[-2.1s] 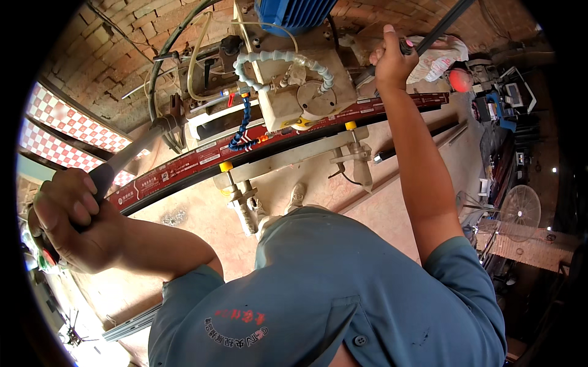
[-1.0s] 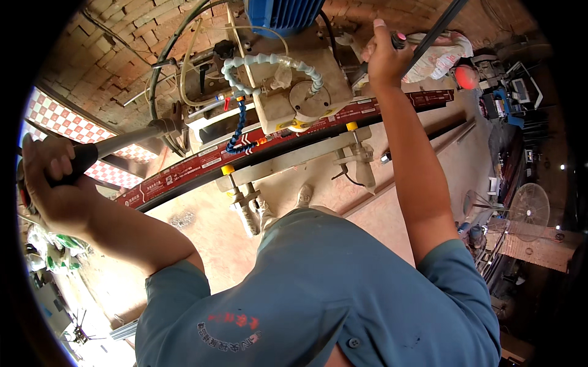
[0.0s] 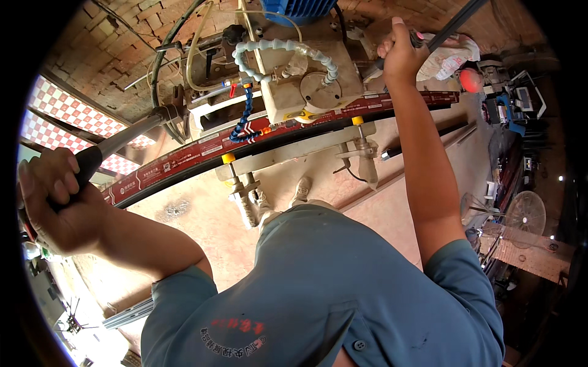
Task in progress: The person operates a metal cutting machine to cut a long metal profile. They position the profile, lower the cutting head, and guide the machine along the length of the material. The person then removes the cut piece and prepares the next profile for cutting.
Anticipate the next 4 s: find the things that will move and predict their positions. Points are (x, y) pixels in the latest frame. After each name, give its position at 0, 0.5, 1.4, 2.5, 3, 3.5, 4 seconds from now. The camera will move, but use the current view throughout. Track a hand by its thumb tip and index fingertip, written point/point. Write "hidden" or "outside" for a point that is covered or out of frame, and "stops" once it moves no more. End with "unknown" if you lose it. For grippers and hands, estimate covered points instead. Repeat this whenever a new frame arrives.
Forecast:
long steel lever with black grip: (103, 150) (112, 158) (135, 183) (138, 181) stops
short black handle with red button: (390, 57) (392, 54) (382, 52) (378, 47) (380, 48) (383, 51) (378, 54)
left hand: (33, 180)/(51, 198) (38, 197)/(62, 222) (82, 236)/(103, 245) (87, 250)/(103, 261) (87, 247)/(104, 259) (87, 243)/(107, 255) (89, 252)/(110, 262)
right hand: (395, 20)/(399, 36) (389, 21)/(395, 40) (380, 20)/(378, 33) (375, 17)/(368, 25) (377, 17)/(372, 26) (386, 22)/(379, 30) (379, 20)/(375, 34)

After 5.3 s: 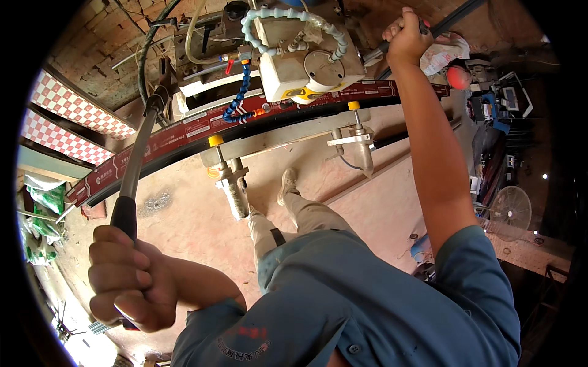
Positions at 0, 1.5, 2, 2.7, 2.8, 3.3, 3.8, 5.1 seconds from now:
long steel lever with black grip: (130, 183) (153, 201) (152, 206) (153, 207) (153, 206) (143, 209) (83, 237) hidden
cream cutting head with blue motor: (311, 62) (303, 71) (298, 65) (307, 66) (310, 66) (311, 65) (310, 64) (311, 54)
left hand: (121, 298)/(133, 292) (185, 300)/(182, 296) (202, 310)/(192, 303) (188, 295)/(185, 295) (184, 296)/(182, 292) (174, 291)/(174, 288) (111, 280)/(119, 280) unknown

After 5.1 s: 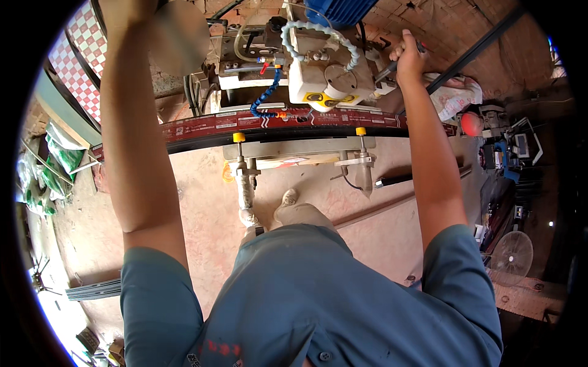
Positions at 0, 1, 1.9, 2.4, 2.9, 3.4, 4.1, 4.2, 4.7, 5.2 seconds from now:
long steel lever with black grip: hidden (136, 38) (186, 49) stops
right hand: (406, 32)/(407, 45) (427, 38)/(399, 46) (443, 18)/(433, 13) (278, 25)/(269, 18) (283, 34)/(264, 22) (281, 32)/(264, 22) (281, 34)/(263, 23) (282, 34)/(263, 23) (279, 35)/(265, 23) (279, 35)/(270, 25)

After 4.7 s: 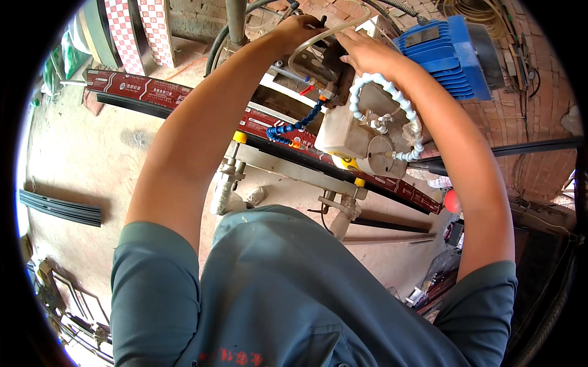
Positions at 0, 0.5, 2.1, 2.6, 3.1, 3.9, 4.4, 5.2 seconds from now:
long steel lever with black grip: (236, 17) (236, 17) hidden hidden outside (171, 68) (160, 131) (179, 164)
left hand: (321, 32)/(322, 25) (324, 44)/(323, 20) unknown
right hand: (343, 56)/(337, 34) (343, 57)/(340, 39) (348, 57)/(349, 40) (486, 177)/(484, 163) (473, 147)/(457, 151) (461, 140)/(454, 154) (456, 140)/(449, 158) (453, 142)/(446, 153)

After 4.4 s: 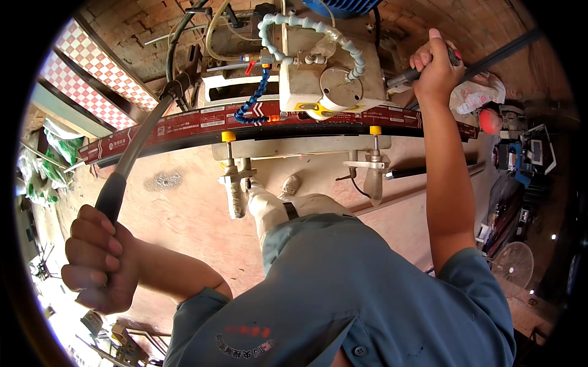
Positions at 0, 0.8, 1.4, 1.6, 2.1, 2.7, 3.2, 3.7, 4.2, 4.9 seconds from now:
long steel lever with black grip: (124, 167) (161, 183) (165, 190) (163, 191) (166, 186) (167, 193) (171, 200) (173, 202) (156, 184) (172, 196)
left hand: (81, 289)/(100, 278) (160, 305)/(161, 289) (172, 298)/(174, 290) (169, 299)/(173, 290) (170, 294)/(173, 287) (173, 296)/(178, 288) (179, 297)/(179, 292) (181, 298)/(180, 291) (148, 297)/(157, 287) (180, 296)/(181, 288)

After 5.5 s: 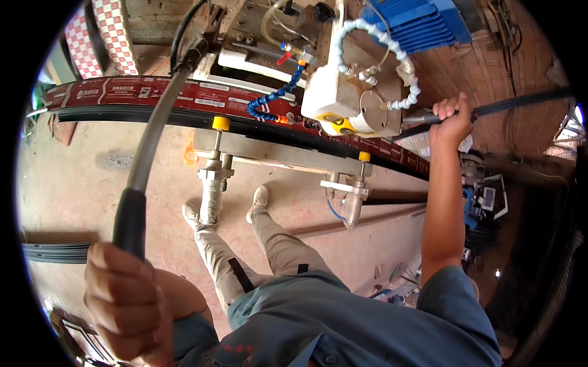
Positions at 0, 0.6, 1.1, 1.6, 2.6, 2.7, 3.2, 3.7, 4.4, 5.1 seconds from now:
long steel lever with black grip: (139, 176) (147, 179) (142, 189) (144, 190) (153, 189) (156, 190) (159, 196) (155, 195) (153, 191) (155, 190)
left hand: (161, 345)/(153, 329) (166, 328)/(163, 320) (170, 331)/(159, 321) (170, 333)/(161, 321) (170, 320)/(167, 304) (173, 322)/(168, 306) (186, 334)/(173, 311) (180, 333)/(169, 312) (172, 325)/(167, 308) (175, 328)/(168, 310)

